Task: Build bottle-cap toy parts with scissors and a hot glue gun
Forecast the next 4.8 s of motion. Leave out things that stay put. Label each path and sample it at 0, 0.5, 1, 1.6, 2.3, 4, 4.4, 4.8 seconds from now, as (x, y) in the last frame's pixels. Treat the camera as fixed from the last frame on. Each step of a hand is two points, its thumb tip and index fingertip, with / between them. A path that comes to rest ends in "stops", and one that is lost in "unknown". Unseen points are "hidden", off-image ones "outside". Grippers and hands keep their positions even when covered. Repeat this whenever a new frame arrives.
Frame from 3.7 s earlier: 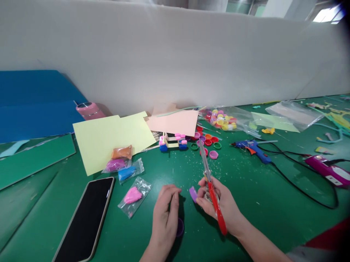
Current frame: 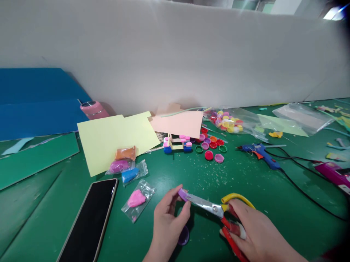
red and yellow handled scissors: (221, 212) (216, 216) (220, 212) (219, 212) (217, 221) (218, 223) (220, 218) (223, 214)
right hand: (226, 227)/(229, 220) (220, 234)/(219, 226) (224, 232)/(224, 223) (226, 228)/(228, 219) (222, 241)/(220, 235) (221, 250)/(230, 252) unknown

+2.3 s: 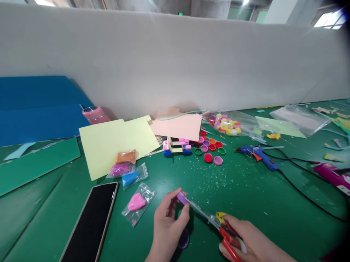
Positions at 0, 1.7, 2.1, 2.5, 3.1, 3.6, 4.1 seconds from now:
red and yellow handled scissors: (217, 223) (217, 224) (220, 220) (222, 215) (217, 214) (217, 219) (221, 214)
right hand: (222, 243)/(220, 237) (220, 251)/(229, 254) unknown

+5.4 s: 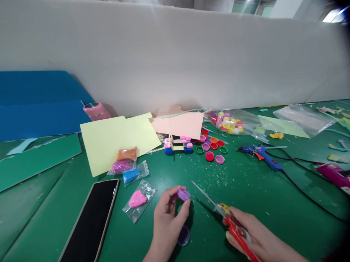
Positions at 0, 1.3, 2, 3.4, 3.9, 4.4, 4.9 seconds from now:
red and yellow handled scissors: (223, 213) (219, 212) (218, 212) (219, 214) (218, 218) (219, 215) (218, 218)
right hand: (225, 234)/(230, 237) (225, 231)/(226, 220) (223, 227)/(225, 220) (224, 230)/(226, 223) (222, 237)/(224, 234) (222, 232)/(225, 224) (222, 237)/(224, 231)

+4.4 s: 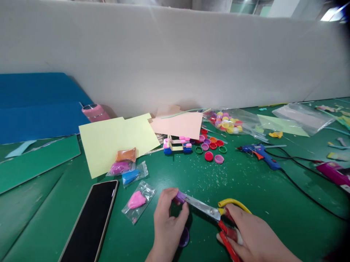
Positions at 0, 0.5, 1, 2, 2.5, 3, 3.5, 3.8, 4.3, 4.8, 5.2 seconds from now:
right hand: (222, 232)/(224, 224) (221, 237)/(224, 231) (216, 232)/(221, 226) (217, 235)/(221, 231) (218, 231)/(222, 224) (222, 238)/(223, 231) (217, 230)/(222, 225) (219, 228)/(224, 223) (218, 232)/(221, 226) unknown

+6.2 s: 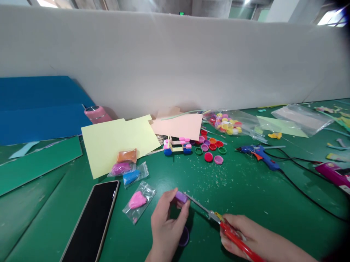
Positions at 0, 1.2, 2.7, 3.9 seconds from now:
red and yellow handled scissors: (217, 219) (217, 211) stops
right hand: (221, 240)/(231, 245) (222, 235)/(225, 222) (221, 229)/(224, 221) (217, 230)/(225, 228)

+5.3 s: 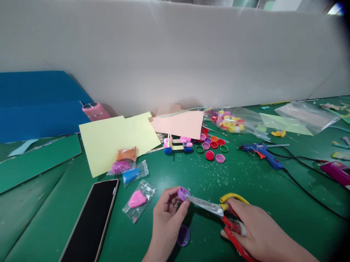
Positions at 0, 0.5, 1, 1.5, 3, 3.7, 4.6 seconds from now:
red and yellow handled scissors: (221, 211) (222, 217) (220, 219) (220, 222) (216, 220) (219, 210) (219, 207)
right hand: (225, 230)/(232, 222) (227, 238)/(239, 237) (226, 240)/(230, 245) (229, 241)/(229, 253) (222, 243)/(233, 247) (223, 233)/(228, 224) (219, 223)/(229, 225)

